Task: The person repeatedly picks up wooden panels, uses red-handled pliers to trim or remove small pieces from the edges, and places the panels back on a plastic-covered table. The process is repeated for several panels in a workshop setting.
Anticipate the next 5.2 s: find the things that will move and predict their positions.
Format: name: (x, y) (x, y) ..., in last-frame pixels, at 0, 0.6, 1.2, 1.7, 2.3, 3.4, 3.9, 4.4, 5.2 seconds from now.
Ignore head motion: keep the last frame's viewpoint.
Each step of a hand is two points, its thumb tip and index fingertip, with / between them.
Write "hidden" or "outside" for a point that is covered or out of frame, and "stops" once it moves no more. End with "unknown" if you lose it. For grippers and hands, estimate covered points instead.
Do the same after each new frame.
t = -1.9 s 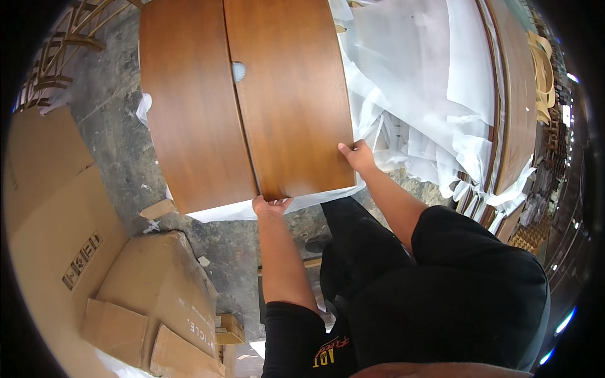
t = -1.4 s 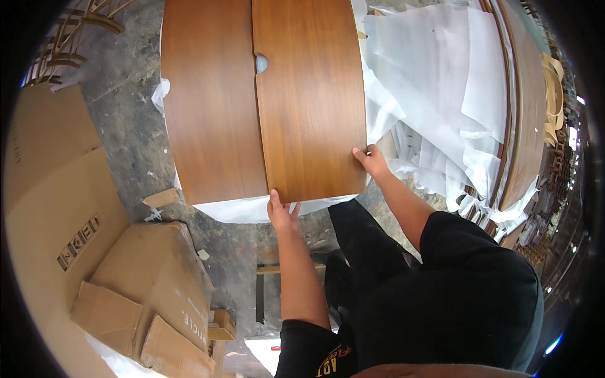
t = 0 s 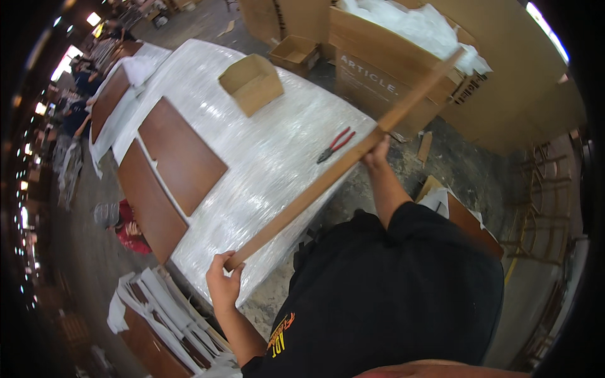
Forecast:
notched brown wooden panel: (348, 159) (280, 132) (275, 135) (267, 140) (267, 144) (270, 143) (272, 143) (270, 144) (276, 143)
red-handled pliers: (335, 146) (335, 146) (332, 155) (286, 136) (276, 133) (274, 129) (272, 124) (277, 133) (293, 135)
left hand: (243, 266)/(232, 258) (259, 199)/(247, 197) (263, 166)/(249, 169) (255, 159)/(241, 162) (258, 159)/(244, 162) (260, 161)/(246, 164) (261, 162)/(246, 164) (260, 161)/(247, 163) (270, 166)/(256, 171)
right hand: (391, 134)/(375, 130) (299, 139)/(303, 141) (346, 157)/(346, 152) (299, 146)/(302, 143) (298, 136)/(294, 129) (290, 121)/(288, 117) (282, 121)/(280, 117) (290, 143)/(294, 135) (308, 154)/(316, 145)

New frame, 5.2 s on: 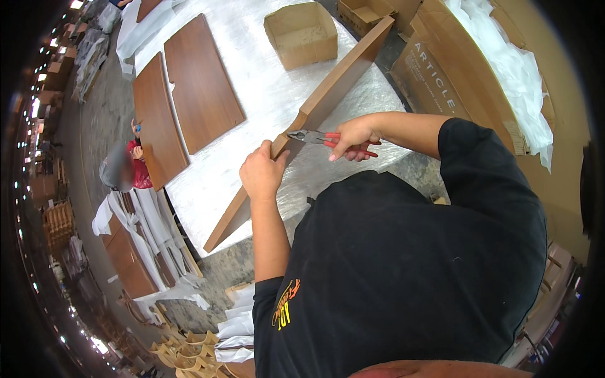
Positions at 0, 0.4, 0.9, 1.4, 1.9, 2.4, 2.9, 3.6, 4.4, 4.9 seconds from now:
notched brown wooden panel: (302, 129) (303, 132) (310, 115) (307, 126) (303, 127) (300, 130) (294, 141) (295, 142) (300, 133) (305, 133)
red-handled pliers: (323, 139) (327, 149) (315, 92) (295, 44) (336, 74) (334, 137) (330, 141) (327, 150) (329, 153) (344, 148)
left hand: (286, 154)/(270, 153) (287, 159)/(272, 160) (290, 145)/(278, 149) (293, 138)/(287, 146) (296, 135)/(285, 138) (295, 131)/(282, 133) (292, 138)/(280, 138) (293, 142)/(282, 141) (295, 140)/(284, 143) (300, 146)/(289, 148)
right hand: (331, 161)/(344, 153) (333, 169)/(347, 166) (313, 111)/(327, 136) (294, 31)/(292, 39) (333, 81)/(335, 93) (335, 148)/(339, 153) (329, 143)/(335, 156) (322, 152)/(337, 169) (335, 143)/(341, 170) (352, 149)/(370, 175)

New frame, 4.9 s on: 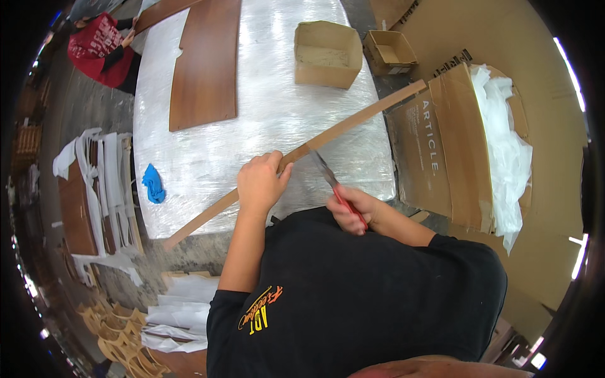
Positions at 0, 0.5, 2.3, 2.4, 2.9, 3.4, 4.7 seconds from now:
notched brown wooden panel: (298, 154) (298, 146) (300, 107) (280, 92) (230, 107) (222, 102) (205, 71)
red-handled pliers: (336, 186) (349, 47) (360, 189) stops
left hand: (288, 165)/(276, 164) (287, 159)/(274, 157) (244, 129)/(231, 109) (195, 134)/(192, 119) (199, 158)/(200, 171) (213, 181)/(197, 164) (208, 123)/(199, 112)
right hand: (341, 188)/(349, 217) (350, 36)/(341, 52) (343, 131)/(316, 117) (331, 114)/(310, 104) (260, 77)/(265, 85) (242, 161)/(250, 136) (338, 282)/(332, 283)

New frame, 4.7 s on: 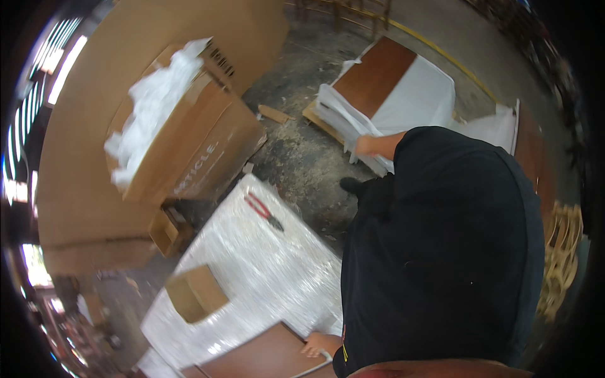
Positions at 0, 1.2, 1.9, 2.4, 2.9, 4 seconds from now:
notched brown wooden panel: (374, 76) (370, 68) (367, 70) (369, 64) (375, 59) (329, 250)
left hand: (302, 338)/(298, 349) (325, 103)/(318, 106) (324, 101)/(319, 106) (323, 96)/(318, 101) (331, 93)/(328, 96) (402, 345)/(403, 348)
right hand: (358, 151)/(364, 154) (365, 125)/(369, 134) (373, 125)/(373, 137) (374, 115)/(372, 128) (388, 97)/(384, 111) (266, 166)/(268, 176)

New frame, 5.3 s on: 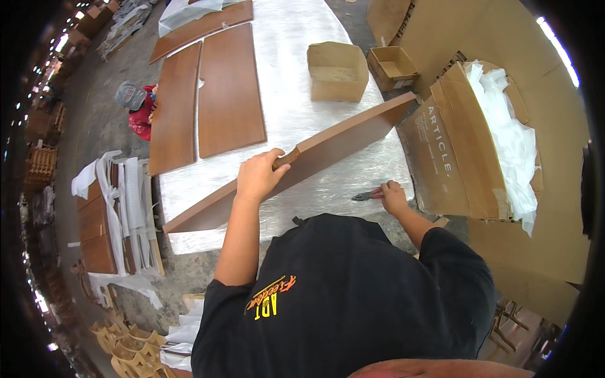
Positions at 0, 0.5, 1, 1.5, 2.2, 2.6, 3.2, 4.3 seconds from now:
notched brown wooden panel: (302, 163) (297, 164) (297, 164) (296, 169) (290, 171) (293, 169) stops
red-handled pliers: (372, 195) (371, 193) (365, 200) (318, 175) (311, 173) (312, 176) (313, 180) (312, 185)
left hand: (285, 167)/(277, 158) (276, 162)/(272, 160) (276, 161)/(273, 157) (278, 171)/(276, 152) (275, 171)/(278, 147) stops
right hand: (382, 198)/(382, 191) (378, 199)/(382, 192) (368, 213)/(372, 210) (325, 186)/(328, 180) (318, 182)/(323, 176) (308, 194)/(319, 189) (311, 198)/(326, 196) (313, 189)/(323, 200)

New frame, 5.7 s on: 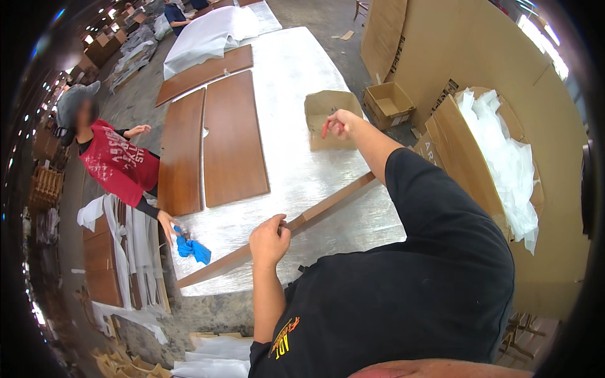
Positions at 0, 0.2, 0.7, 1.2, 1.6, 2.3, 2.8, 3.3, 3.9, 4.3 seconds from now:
notched brown wooden panel: (298, 225) (294, 231) (295, 229) (294, 229) (292, 230) (293, 229) (294, 228) (298, 227) (292, 237) (302, 221)
red-handled pliers: (330, 125) (332, 125) (343, 168) (321, 246) (321, 243) (317, 248) (313, 252) (330, 199) (327, 126) (359, 209)
left hand: (283, 228)/(283, 218) (283, 234)/(283, 224) (287, 235)/(284, 225) (286, 231)/(283, 222) (287, 231)/(284, 222) (288, 231)/(285, 223) (289, 235)/(286, 226) (290, 232)/(284, 223) (310, 235)/(294, 228) (307, 225)/(301, 214)
right hand: (328, 116)/(325, 123) (330, 120)/(327, 128) (340, 176)/(339, 189) (320, 256)/(323, 258) (317, 251)/(321, 254) (310, 250)/(316, 266) (317, 249)/(314, 271) (334, 193)/(329, 221) (323, 114)/(321, 122) (358, 224)/(358, 223)

